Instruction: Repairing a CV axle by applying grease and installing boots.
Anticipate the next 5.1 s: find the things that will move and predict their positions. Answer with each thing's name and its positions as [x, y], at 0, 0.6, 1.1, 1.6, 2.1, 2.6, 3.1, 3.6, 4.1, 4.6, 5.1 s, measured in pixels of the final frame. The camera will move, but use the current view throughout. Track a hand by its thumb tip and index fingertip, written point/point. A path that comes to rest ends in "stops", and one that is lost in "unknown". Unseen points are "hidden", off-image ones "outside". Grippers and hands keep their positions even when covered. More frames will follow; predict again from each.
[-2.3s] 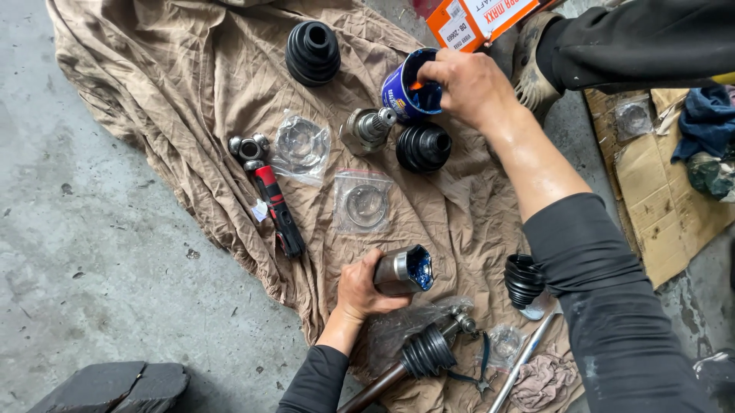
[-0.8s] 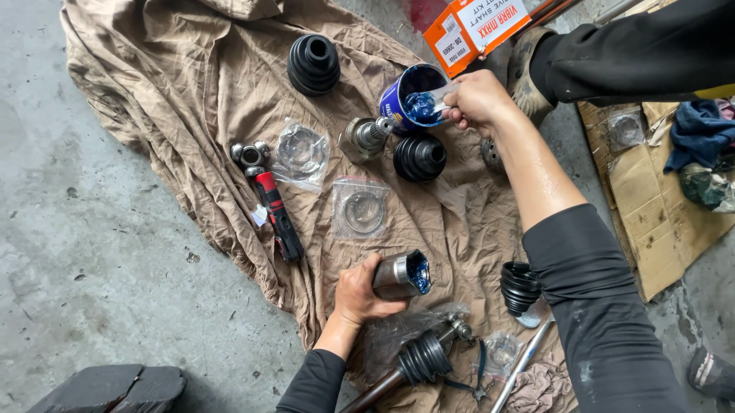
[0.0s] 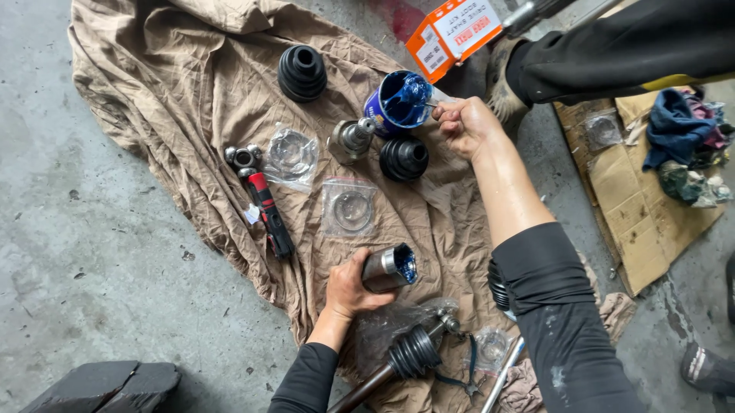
steel CV joint housing: [388, 267] [363, 264] [425, 311] [480, 352] [475, 352] [473, 350] [469, 367] [457, 367] [434, 364] [434, 372] [455, 393]
orange and white cardboard grease scraper: [416, 101] [458, 119] [548, 368] outside outside outside outside outside [497, 347] [484, 362] [484, 362]
left hand: [394, 289]/[370, 249] [380, 284]/[345, 251] [439, 333]/[411, 297] [488, 375]/[460, 344] [488, 366]/[451, 347] [483, 370]/[450, 339] [469, 390]/[452, 347] [460, 385]/[439, 346] [443, 385]/[416, 341] [452, 382]/[421, 348] outside/[439, 367]
right hand: [441, 108]/[440, 105] [468, 143]/[463, 140] [556, 336]/[538, 319] [558, 403]/[537, 378] outside outside outside outside [501, 345]/[493, 336] outside/[450, 411] outside

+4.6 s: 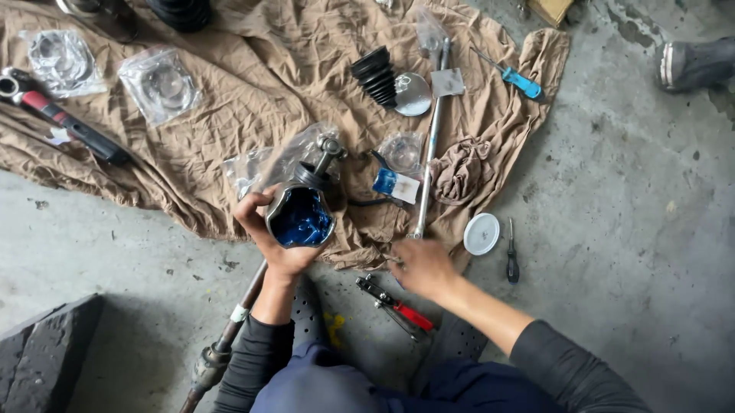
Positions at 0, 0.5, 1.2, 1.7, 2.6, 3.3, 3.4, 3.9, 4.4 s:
steel CV joint housing: [299, 217] [316, 226] [321, 221] [331, 225] [329, 224] [329, 224] [332, 227] [328, 232] [315, 238]
small dark blue screwdriver: [392, 259] [382, 267] [444, 204] [382, 229] [349, 225] [340, 232] [348, 211] [345, 235] [334, 263]
left hand: [331, 218]/[265, 201] [343, 251]/[280, 209] [346, 237]/[285, 207] [354, 242]/[297, 207] [351, 244]/[297, 200] [352, 246]/[299, 202] [351, 249]/[301, 202] [351, 251]/[292, 206] [346, 261]/[284, 218]
right hand: [391, 263]/[396, 248] [400, 269]/[406, 265] [442, 219]/[435, 210] [381, 245]/[379, 222] [346, 256]/[345, 235] [342, 253]/[333, 230] [353, 239]/[349, 222] [345, 273]/[337, 245] [329, 298]/[326, 267]

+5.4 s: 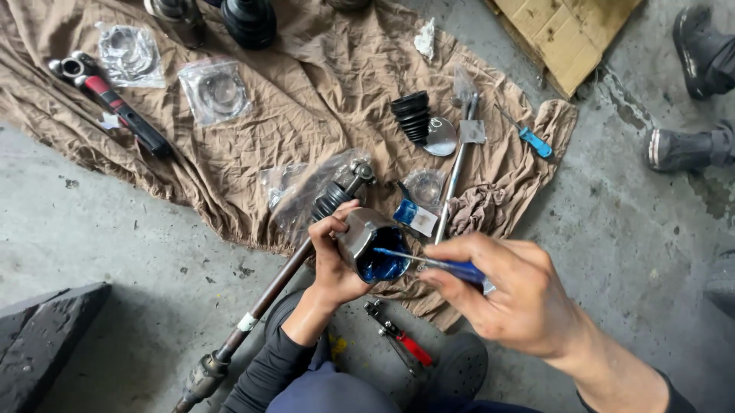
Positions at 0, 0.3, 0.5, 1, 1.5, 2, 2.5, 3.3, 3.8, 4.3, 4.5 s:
small dark blue screwdriver: [436, 264] [438, 278] [429, 279] [405, 228] [430, 226] [398, 241] [380, 265] [412, 263] [418, 275] [416, 268] [410, 267]
left hand: [398, 261]/[344, 227] [394, 264]/[344, 219] [395, 266]/[347, 221] [396, 272]/[353, 221] [386, 271]/[357, 218] [394, 271]/[354, 220] [398, 271]/[347, 226] [397, 268]/[345, 219] [394, 264]/[342, 230] [388, 265]/[336, 234] [388, 260]/[335, 234]
right hand: [427, 276]/[432, 251] [441, 295]/[441, 275] [428, 299]/[425, 282] [413, 258]/[415, 241] [445, 247]/[442, 232] [408, 270]/[409, 263] [386, 288]/[395, 275] [420, 258]/[422, 244] [426, 295]/[437, 275] [422, 287]/[424, 272] [417, 302]/[410, 275]

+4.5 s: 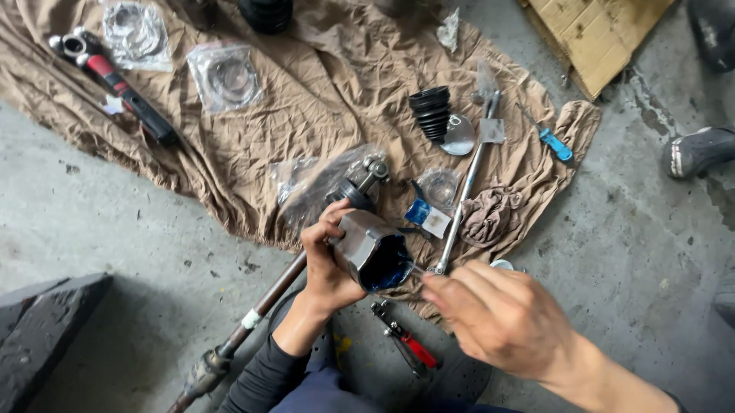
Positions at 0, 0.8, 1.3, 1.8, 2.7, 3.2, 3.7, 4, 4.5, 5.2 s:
steel CV joint housing: [373, 251] [368, 246] [367, 245] [372, 242] [369, 240] [360, 237] [289, 241] [267, 241] [268, 220] [263, 193]
small dark blue screwdriver: [420, 271] [426, 280] [421, 275] [444, 267] [434, 261] [435, 271] [416, 226] [395, 243] [377, 265] [374, 267]
left hand: [393, 258]/[339, 232] [395, 265]/[337, 228] [387, 255]/[333, 226] [390, 256]/[336, 218] [386, 264]/[338, 218] [378, 258]/[330, 219] [321, 249]/[267, 223] [307, 250]/[252, 229] [302, 229]/[246, 212] [282, 200]/[222, 181]
right hand: [427, 308]/[421, 280] [406, 297]/[409, 278] [415, 294]/[406, 260] [440, 283]/[430, 267] [442, 278]/[421, 262] [472, 307]/[450, 297] [452, 240]/[428, 206] [415, 257]/[403, 248] [402, 260]/[396, 252] [390, 196]/[382, 179]

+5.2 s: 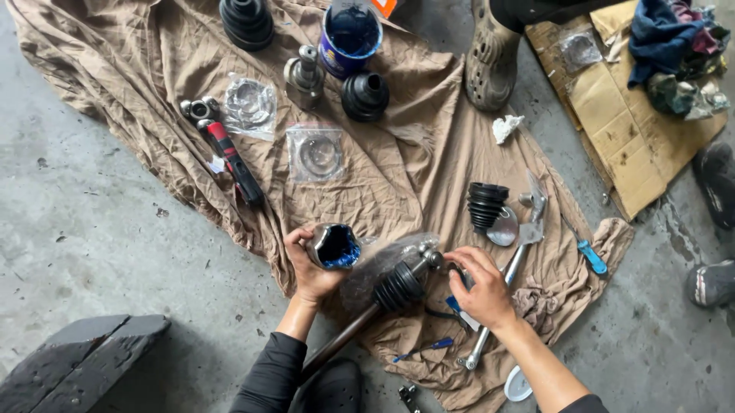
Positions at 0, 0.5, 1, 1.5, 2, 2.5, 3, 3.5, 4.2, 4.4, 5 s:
steel CV joint housing: [333, 247] [331, 246] [315, 254] [315, 232] [311, 208] [315, 208] stops
orange and white cardboard grease scraper: [462, 310] [462, 310] [462, 310] [454, 305] [453, 297] [489, 283] [467, 275] [466, 274] [476, 295] [488, 299] [466, 224]
blue grease tub: [350, 39] [350, 39] [350, 39] [350, 39] [350, 39] [350, 39] [350, 39] [350, 39] [367, 8] outside [424, 173]
left hand: [351, 257]/[309, 232] [348, 252]/[304, 225] [330, 256]/[288, 232] [342, 239]/[303, 217] [331, 228]/[298, 211] [330, 232]/[301, 208] [332, 197]/[304, 173] [352, 1]/outside [375, 27]/outside [421, 23]/outside [418, 210]/[405, 133]
right hand: [452, 272]/[448, 256] [418, 161]/[413, 138] [425, 81]/[425, 75] [457, 312]/[473, 281] [461, 309]/[470, 295] [501, 293]/[495, 280] [483, 287]/[478, 272] [485, 282]/[480, 271] [495, 307]/[490, 296] [502, 309]/[498, 297] [490, 237]/[481, 224]

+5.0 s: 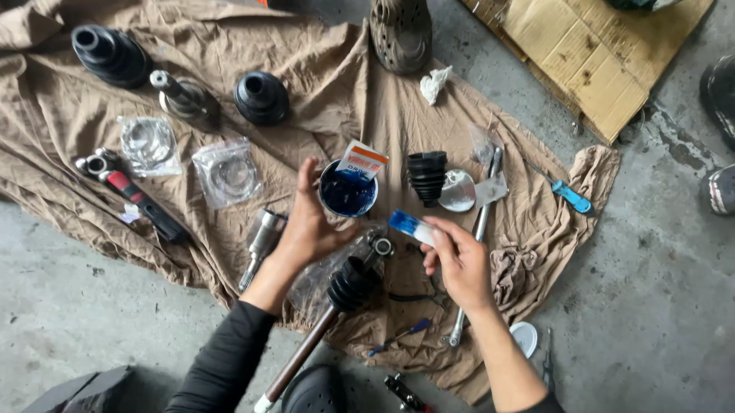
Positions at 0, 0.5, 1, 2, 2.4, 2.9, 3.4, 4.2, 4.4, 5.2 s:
orange and white cardboard grease scraper: [413, 227] [359, 195] [355, 199] [378, 219] [378, 223] [367, 222] [364, 212] [367, 213] [369, 207] [382, 193]
blue grease tub: [348, 189] [355, 203] [362, 207] [356, 205] [356, 206] [353, 206] [349, 201] [346, 204] [341, 198] [341, 198]
left hand: [358, 228]/[305, 160] [366, 228]/[332, 174] [363, 234]/[332, 181] [368, 231]/[341, 189] [370, 228]/[340, 189] [371, 224]/[332, 189] [361, 227]/[322, 184] [346, 162]/[344, 152] [334, 156]/[330, 149] [282, 248]/[244, 221]
right hand: [439, 236]/[429, 222] [387, 193]/[372, 184] [383, 196]/[368, 193] [389, 217]/[379, 216] [385, 227]/[376, 225] [379, 226]/[370, 220] [387, 217]/[378, 211] [387, 217]/[378, 205] [394, 219]/[386, 210] [409, 203]/[400, 193]

